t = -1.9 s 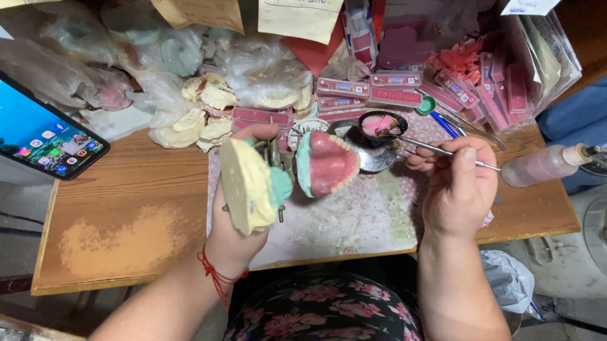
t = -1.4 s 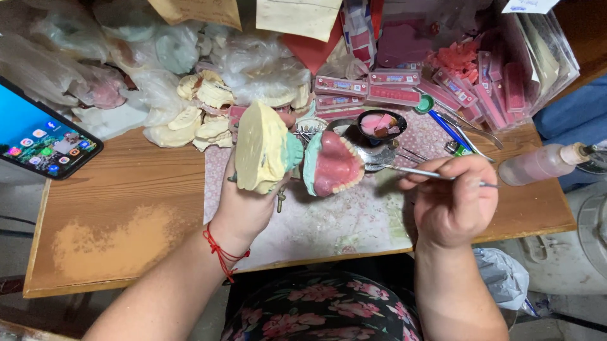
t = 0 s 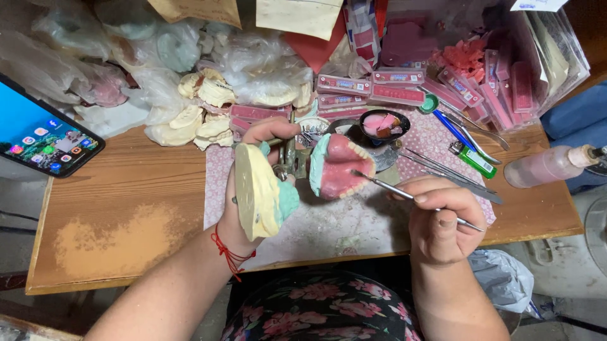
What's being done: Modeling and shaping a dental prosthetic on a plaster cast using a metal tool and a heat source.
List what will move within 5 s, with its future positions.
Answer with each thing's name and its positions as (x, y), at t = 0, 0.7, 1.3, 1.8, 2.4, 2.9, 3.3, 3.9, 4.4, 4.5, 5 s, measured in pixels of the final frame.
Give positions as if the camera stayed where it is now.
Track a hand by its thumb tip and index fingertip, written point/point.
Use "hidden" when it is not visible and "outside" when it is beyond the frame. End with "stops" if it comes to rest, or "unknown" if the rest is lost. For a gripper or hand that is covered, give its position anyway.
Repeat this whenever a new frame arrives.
dental articulator with plaster casts and pink wax denture: (289, 173) (290, 176) (288, 199) stops
thin metal wax spatula: (417, 200) (446, 188) (452, 168) (417, 211) (415, 212) (432, 200) (447, 162) (424, 208) (418, 205) (415, 211) (411, 206)
left hand: (297, 178)/(288, 135) (300, 184)/(285, 141) (300, 211)/(272, 170) (298, 211)/(268, 172) (297, 210)/(267, 171) (297, 209)/(264, 168) (297, 212)/(264, 170) (300, 210)/(273, 171) stops
right hand: (444, 216)/(422, 205) (483, 200)/(460, 190) (477, 170)/(459, 168) (442, 226)/(425, 216) (442, 229)/(424, 216) (464, 221)/(445, 206) (467, 157)/(450, 158) (452, 218)/(431, 210) (442, 219)/(423, 207) (439, 226)/(420, 213) (432, 222)/(416, 210)

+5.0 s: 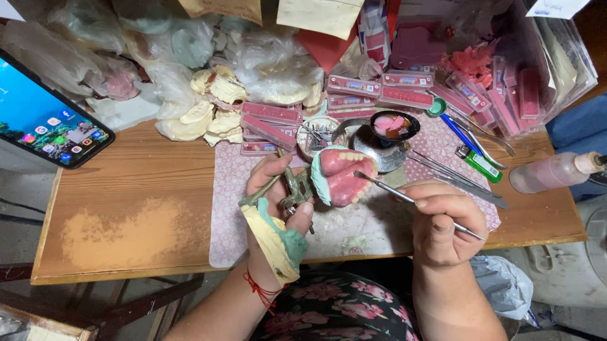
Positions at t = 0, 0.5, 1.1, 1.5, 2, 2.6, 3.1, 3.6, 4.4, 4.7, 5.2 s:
dental articulator with plaster casts and pink wax denture: (296, 192) (297, 191) (297, 191) (298, 191) (296, 191) (294, 181) (305, 176) (311, 180) (313, 185) (316, 185) (319, 187)
thin metal wax spatula: (419, 205) (422, 206) (420, 208) (423, 207) (413, 221) (454, 188) (461, 153) (459, 155) (428, 207) (426, 212) (424, 206)
left hand: (308, 207)/(283, 167) (307, 205)/(282, 168) (308, 205)/(285, 165) (306, 204)/(284, 165) (307, 205)/(282, 165) (310, 196)/(276, 152) (314, 200)/(274, 148) (320, 212)/(280, 149) (288, 191)/(288, 148) (297, 187)/(293, 149) (325, 229)/(297, 156)
right hand: (440, 220)/(423, 209) (446, 222)/(426, 209) (442, 228)/(424, 212) (446, 225)/(428, 211) (441, 245)/(420, 226) (487, 202)/(467, 189) (482, 151)/(466, 148) (482, 152)/(464, 150) (445, 214)/(428, 208) (442, 221)/(423, 213) (442, 215)/(425, 206)

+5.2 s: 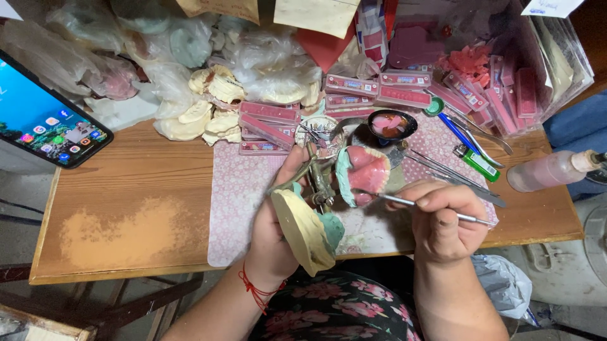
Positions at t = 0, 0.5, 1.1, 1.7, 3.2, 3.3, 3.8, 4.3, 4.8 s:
dental articulator with plaster casts and pink wax denture: (319, 187) (317, 186) (312, 185) (306, 181) (303, 183) (303, 183) (303, 183) (307, 183) (311, 186)
thin metal wax spatula: (424, 206) (431, 204) (431, 216) (454, 156) (426, 213) (426, 212) (428, 216) (418, 210) (416, 206)
left hand: (325, 228)/(297, 156) (300, 188)/(293, 151) (321, 221)/(287, 148) (314, 211)/(277, 147) (312, 211)/(274, 147) (312, 211)/(274, 148) (311, 211)/(274, 148) (315, 215)/(279, 149) (323, 217)/(288, 152)
right hand: (442, 215)/(424, 205) (452, 211)/(433, 204) (457, 231)/(435, 220) (472, 152)/(455, 150) (444, 229)/(422, 216) (445, 230)/(424, 216) (447, 232)/(426, 219) (437, 226)/(415, 210) (437, 221)/(416, 208)

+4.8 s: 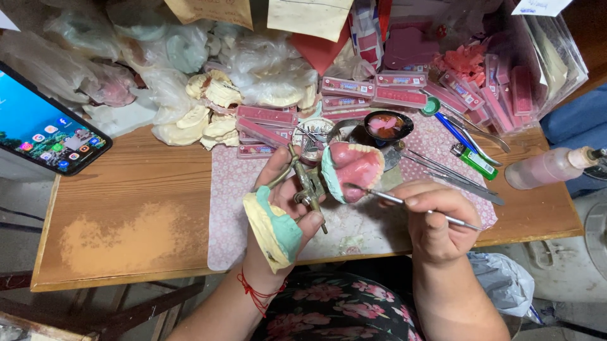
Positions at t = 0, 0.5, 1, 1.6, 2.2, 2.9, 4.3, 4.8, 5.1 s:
dental articulator with plaster casts and pink wax denture: (307, 188) (304, 180) (304, 175) (311, 182) (314, 181) (318, 183) (308, 183) (300, 179) (300, 181)
thin metal wax spatula: (413, 206) (454, 164) (453, 154) (424, 202) (418, 204) (420, 202) (432, 212) (449, 156) (458, 165)
left hand: (320, 218)/(284, 154) (309, 216)/(277, 147) (308, 214)/(281, 153) (313, 221)/(301, 163) (317, 226)/(298, 176) (323, 228)/(301, 171) (303, 220)/(305, 165) (295, 214)/(281, 150) (295, 216)/(283, 149)
right hand: (433, 220)/(413, 207) (468, 159)/(456, 161) (471, 151)/(453, 148) (446, 209)/(428, 201) (437, 213)/(421, 205) (440, 208)/(422, 201) (463, 220)/(434, 214) (467, 151)/(450, 150) (480, 164)/(465, 161)

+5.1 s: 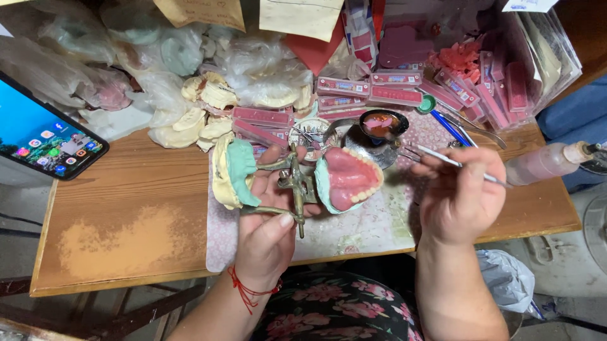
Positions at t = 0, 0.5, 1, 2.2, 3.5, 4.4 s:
thin metal wax spatula: (453, 163) (419, 216) (420, 213) (417, 215) (425, 206) (412, 224)
right hand: (475, 161)/(461, 159) (446, 229)/(424, 218) (449, 227)/(425, 216) (442, 227)/(422, 218) (451, 218)/(431, 208) (432, 240)/(413, 229)

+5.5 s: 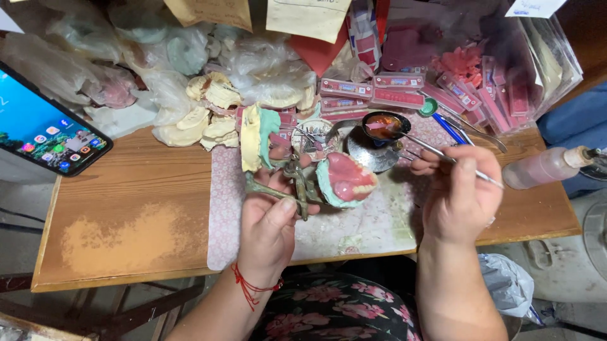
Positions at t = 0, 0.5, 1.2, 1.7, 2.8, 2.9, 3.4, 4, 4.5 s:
dental articulator with plaster casts and pink wax denture: (298, 176) (299, 178) (299, 179) (303, 180) (298, 179) (297, 179) (297, 179) (294, 186) (272, 183)
thin metal wax spatula: (446, 157) (449, 174) (420, 215) (407, 205) (421, 217) (421, 218) (457, 164) (465, 168) (429, 150)
left hand: (293, 200)/(285, 153) (294, 199)/(298, 173) (292, 198)/(290, 156) (302, 198)/(305, 160) (285, 197)/(287, 154) (283, 197)/(286, 154) (284, 201)/(281, 151) (281, 209)/(277, 149) (257, 213)/(249, 152)
right hand: (466, 156)/(451, 154) (471, 174)/(453, 171) (450, 226)/(423, 217) (426, 219)/(404, 207) (456, 233)/(426, 221) (455, 236)/(427, 223) (470, 161)/(462, 160) (482, 167)/(476, 165) (439, 129)/(432, 135)

